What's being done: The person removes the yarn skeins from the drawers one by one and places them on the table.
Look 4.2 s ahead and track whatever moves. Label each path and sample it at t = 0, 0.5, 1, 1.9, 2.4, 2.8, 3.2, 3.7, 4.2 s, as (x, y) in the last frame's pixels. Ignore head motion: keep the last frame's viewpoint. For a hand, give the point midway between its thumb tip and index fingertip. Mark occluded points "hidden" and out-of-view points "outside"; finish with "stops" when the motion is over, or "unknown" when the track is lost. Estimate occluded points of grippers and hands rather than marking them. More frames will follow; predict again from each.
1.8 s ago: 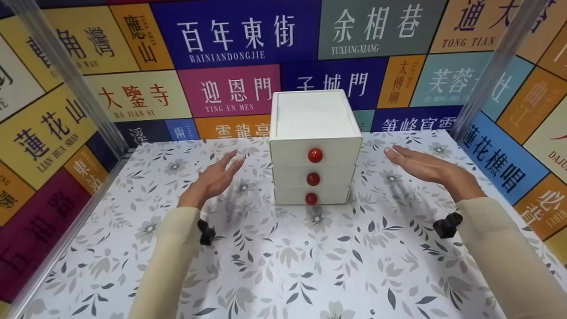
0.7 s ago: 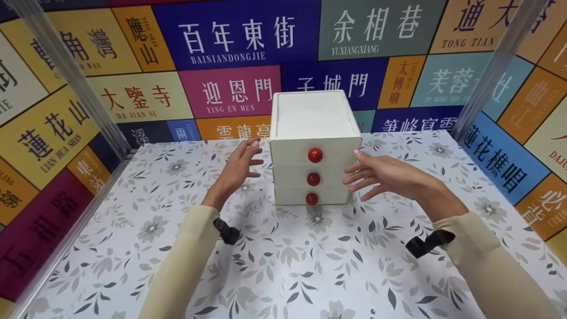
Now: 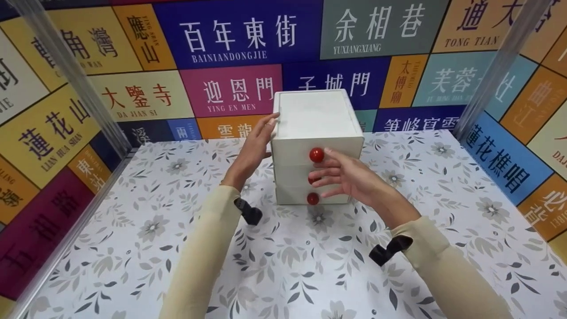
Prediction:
white top drawer with red knob: (317, 152) (317, 152) (317, 152) (318, 151) (318, 153) (319, 155) (319, 158) (320, 161) (321, 164)
right hand: (325, 153) (319, 152) (318, 153) (319, 152) (320, 157) (321, 161) (322, 166) (323, 172) (325, 177)

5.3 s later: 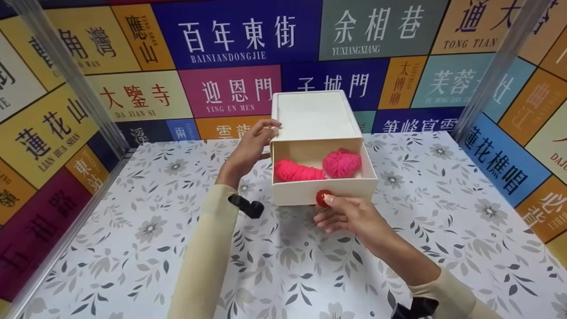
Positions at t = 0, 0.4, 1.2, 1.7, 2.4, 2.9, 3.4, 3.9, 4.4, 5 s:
elongated coral-pink yarn skein: (299, 173) (299, 173) (299, 173) (299, 173) (299, 173) (299, 173) (299, 173) (299, 173) (299, 197) (309, 187)
right hand: (324, 200) (325, 211) (328, 223) (332, 233) (336, 215) (319, 180) (300, 171) (293, 185) (302, 190) (306, 175)

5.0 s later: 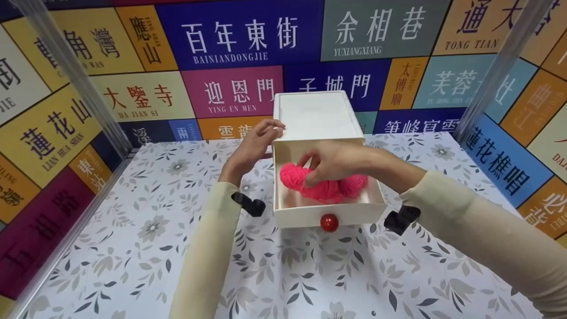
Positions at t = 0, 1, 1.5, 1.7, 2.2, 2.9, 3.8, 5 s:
elongated coral-pink yarn skein: (311, 184) (351, 153) (372, 141) (380, 137) (390, 138) (391, 159) (386, 177) (390, 184)
right hand: (308, 175) (350, 140) (372, 127) (381, 123) (392, 125) (396, 148) (389, 167) (384, 133)

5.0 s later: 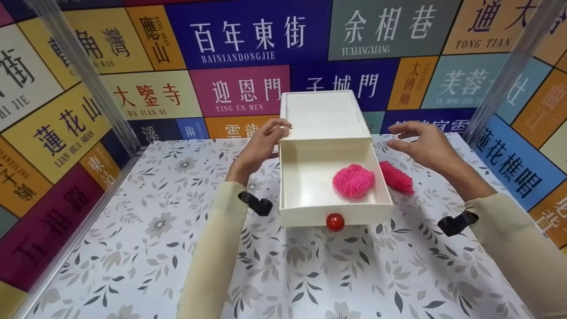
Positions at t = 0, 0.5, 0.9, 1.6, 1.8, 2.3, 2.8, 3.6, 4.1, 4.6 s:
round magenta-pink yarn ball: (353, 182) (353, 182) (353, 182) (353, 182) (353, 182) (353, 182) (350, 183) (349, 182) (350, 167) (366, 151)
right hand: (392, 133) (386, 132) (378, 132) (354, 153) (351, 162) (351, 178) (352, 184) (348, 179) (351, 168) (365, 152)

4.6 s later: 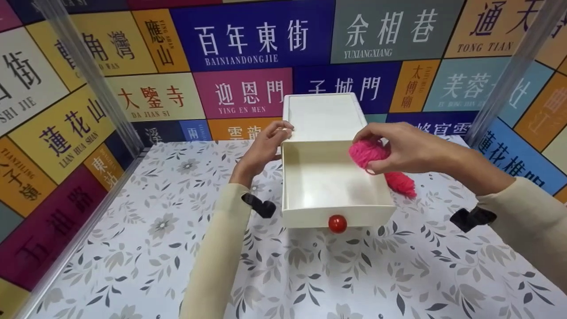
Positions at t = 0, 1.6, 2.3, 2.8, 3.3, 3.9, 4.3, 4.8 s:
round magenta-pink yarn ball: (369, 153) (427, 151) (430, 168) (432, 179) stops
right hand: (368, 154) (429, 139) unknown

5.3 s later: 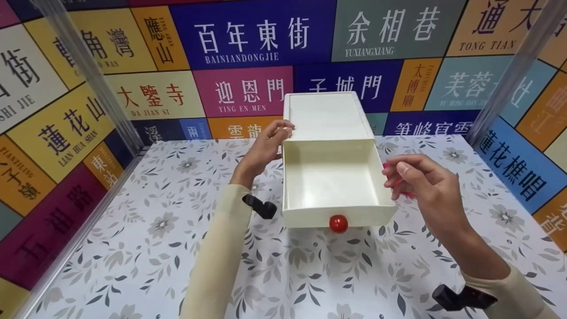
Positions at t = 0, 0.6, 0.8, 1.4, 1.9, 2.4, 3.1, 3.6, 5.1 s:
white top drawer with red knob: (337, 184) (337, 184) (337, 184) (337, 185) (336, 181) (335, 175) (332, 166) (329, 159) (328, 153)
right hand: (399, 160) (372, 209) (364, 218) (337, 227) (333, 219) (332, 205) (329, 183) (328, 168) (330, 160)

